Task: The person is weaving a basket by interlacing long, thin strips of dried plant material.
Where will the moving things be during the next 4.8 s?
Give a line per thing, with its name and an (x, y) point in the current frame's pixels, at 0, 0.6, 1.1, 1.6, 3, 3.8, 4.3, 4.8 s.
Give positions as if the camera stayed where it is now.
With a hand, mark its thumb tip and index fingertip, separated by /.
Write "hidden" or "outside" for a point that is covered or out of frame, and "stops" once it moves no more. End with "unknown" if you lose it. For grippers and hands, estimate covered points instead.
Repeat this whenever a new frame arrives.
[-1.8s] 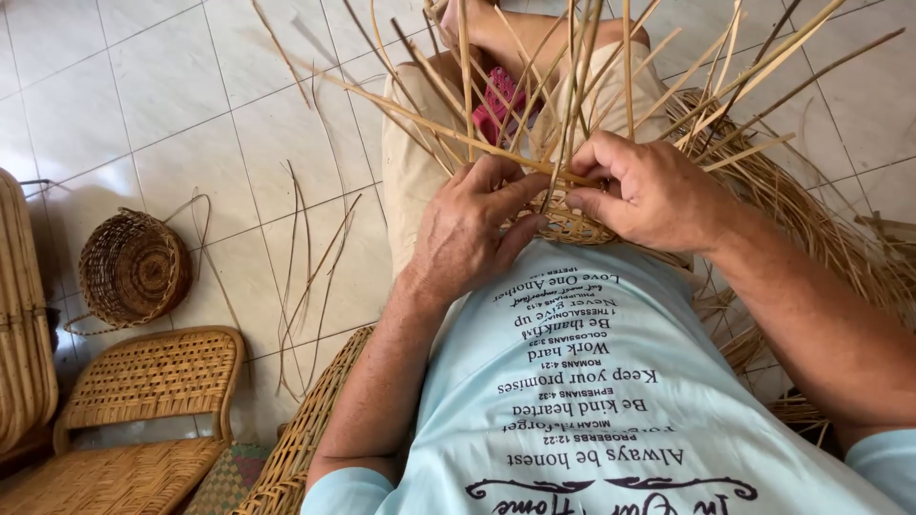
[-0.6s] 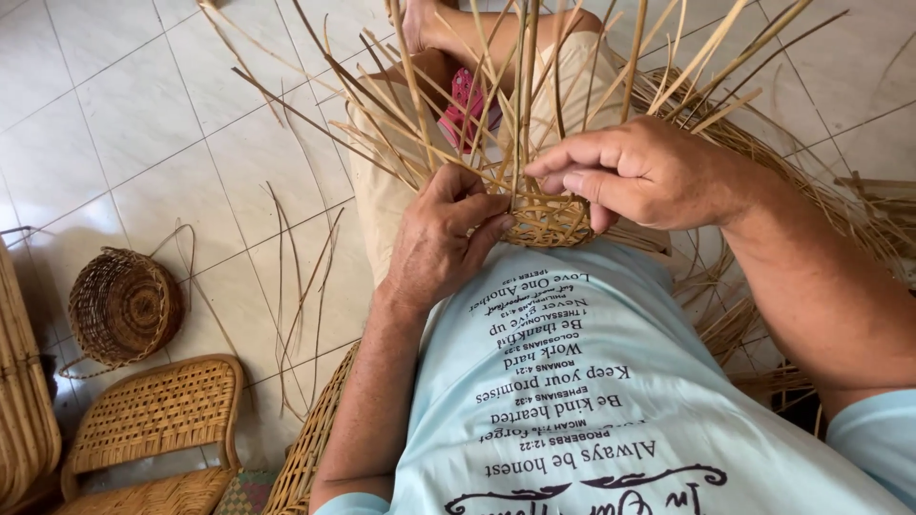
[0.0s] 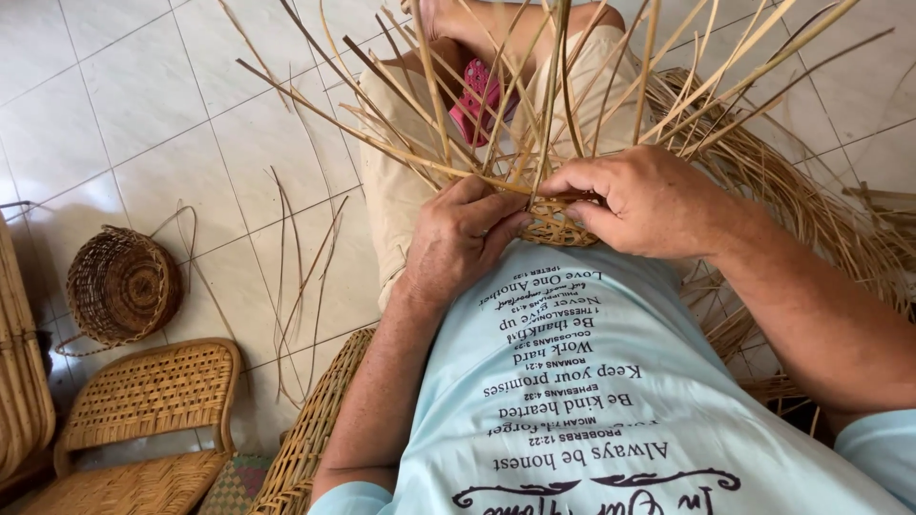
right hand: (571, 205)/(551, 198) (569, 210)/(548, 190) (566, 211)/(545, 188) (564, 208)/(544, 187) (573, 213)/(557, 215) (557, 159)/(560, 187) (549, 171)/(550, 186) (558, 215)/(551, 197)

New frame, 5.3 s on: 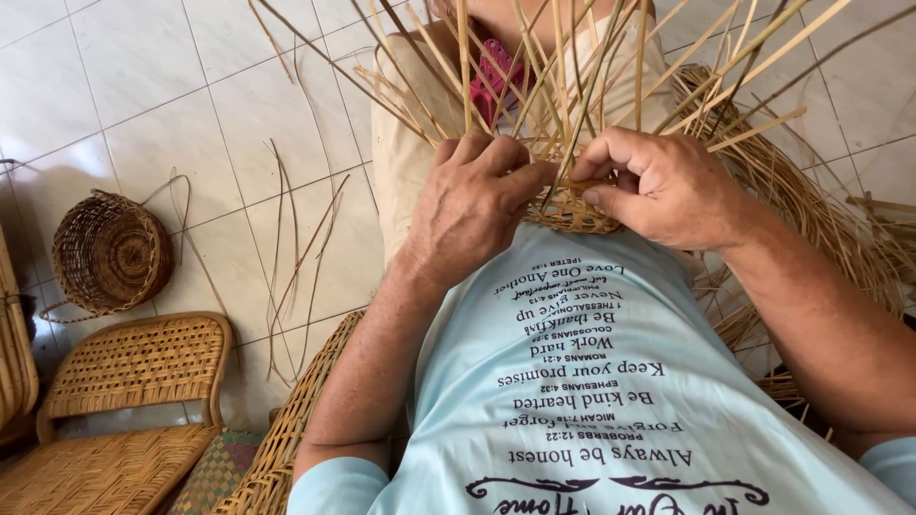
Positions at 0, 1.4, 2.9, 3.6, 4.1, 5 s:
unfinished woven basket with long spokes: (564, 186) (561, 187) (566, 185) (579, 180) (586, 185) (571, 184)
left hand: (544, 187)/(545, 181) (552, 208)/(560, 197) (564, 211)/(570, 195) (563, 191)/(564, 176) (562, 189)/(562, 184) (563, 190)/(558, 182)
right hand: (585, 197)/(579, 180) (592, 197)/(590, 206) (568, 214)/(589, 221) (577, 233)/(583, 252) (565, 299)/(564, 298) (603, 193)/(586, 192)

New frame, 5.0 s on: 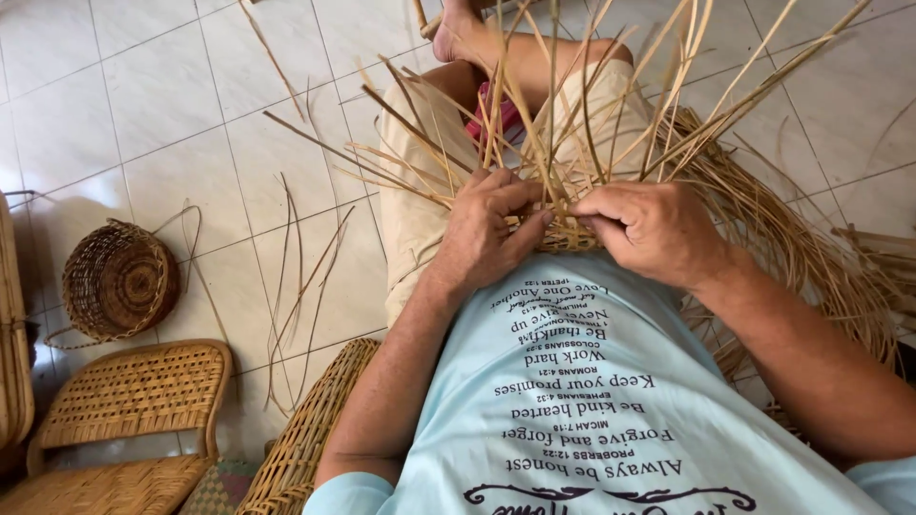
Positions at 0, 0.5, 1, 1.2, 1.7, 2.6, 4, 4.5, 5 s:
unfinished woven basket with long spokes: (561, 207) (560, 213) (562, 211) (560, 212) (558, 213) (571, 209) (569, 203) (566, 206) (579, 218)
left hand: (554, 212)/(549, 205) (550, 226)/(543, 222) (565, 218)/(544, 224) (560, 213)/(536, 221) (558, 227)/(539, 231) (567, 222)/(539, 225) (550, 230)/(546, 184) (547, 228)/(550, 197) (571, 234)/(574, 213)
right hand: (590, 216)/(575, 215) (591, 223)/(577, 223) (576, 221)/(567, 204) (582, 220)/(575, 214) (565, 215)/(557, 219) (534, 306)/(490, 322) (609, 216)/(593, 174) (590, 226)/(576, 198) (614, 239)/(611, 212)

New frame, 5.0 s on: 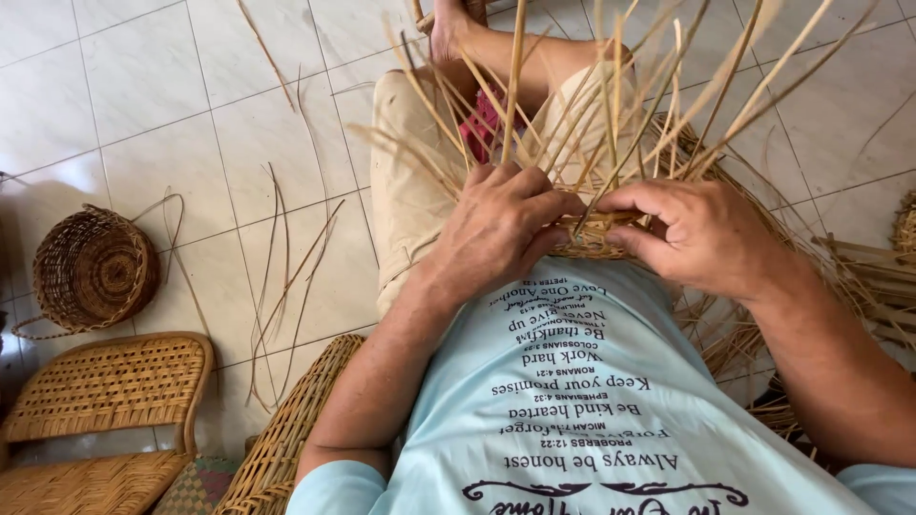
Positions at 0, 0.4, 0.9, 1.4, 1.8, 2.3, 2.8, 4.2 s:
unfinished woven basket with long spokes: (578, 217) (575, 220) (578, 213) (587, 215) (579, 218) (569, 222) (583, 212) (546, 167)
left hand: (572, 233)/(575, 212) (572, 243)/(578, 213) (567, 214)/(574, 199) (570, 217)/(567, 206) (566, 238)/(562, 211) (562, 246)/(561, 223) (556, 226)/(556, 207) (519, 223)/(451, 131)
right hand: (612, 240)/(610, 213) (591, 244)/(595, 218) (598, 231)/(608, 214) (614, 233)/(610, 211) (604, 233)/(604, 217) (594, 245)/(598, 229) (638, 224)/(635, 199) (613, 218)/(642, 155)

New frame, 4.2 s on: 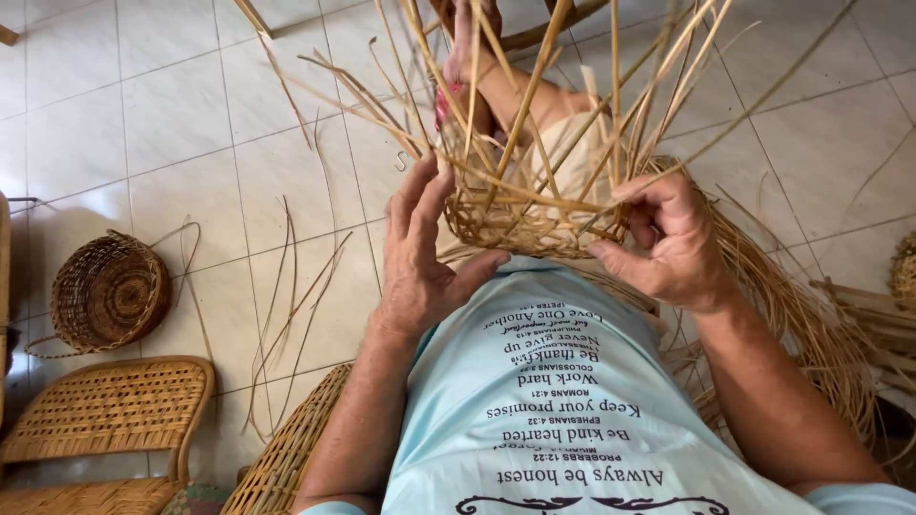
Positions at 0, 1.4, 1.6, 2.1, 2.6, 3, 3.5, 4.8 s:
unfinished woven basket with long spokes: (532, 200) (528, 226) (532, 228) (542, 232) (551, 234) (536, 231) (538, 235) (516, 240)
left hand: (506, 249)/(445, 167) (510, 263)/(505, 218) (514, 253)/(514, 217) (508, 246)/(508, 218) (507, 246)/(507, 220) (495, 240)/(490, 217) (500, 244)/(512, 206) (498, 246)/(512, 225)
right hand: (597, 249)/(622, 192) (569, 235)/(550, 201) (571, 241)/(560, 201) (584, 238)/(578, 197) (607, 218)/(603, 190) (577, 239)/(580, 196) (580, 240)/(567, 208) (530, 243)/(520, 234)

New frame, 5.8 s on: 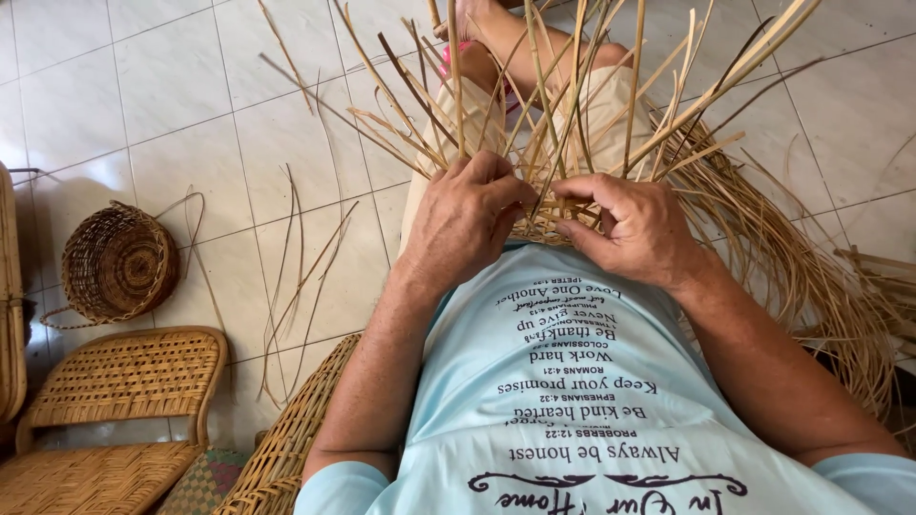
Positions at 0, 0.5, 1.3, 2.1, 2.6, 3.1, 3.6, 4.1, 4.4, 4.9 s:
left hand: (522, 212)/(528, 204) (523, 212)/(528, 167) (522, 213)/(523, 183) (523, 194)/(535, 190) (605, 152)/(547, 83) (550, 242)/(552, 213) (552, 187)/(550, 158) (553, 181)/(541, 185) (534, 181)/(528, 173) (548, 216)/(548, 191)
right hand: (556, 221)/(552, 183) (568, 223)/(570, 188) (584, 210)/(577, 183) (584, 195)/(572, 185) (577, 203)/(575, 180) (577, 195)/(573, 175) (567, 206)/(566, 185) (575, 192)/(578, 178) (579, 197)/(576, 181) (577, 198)/(568, 197)

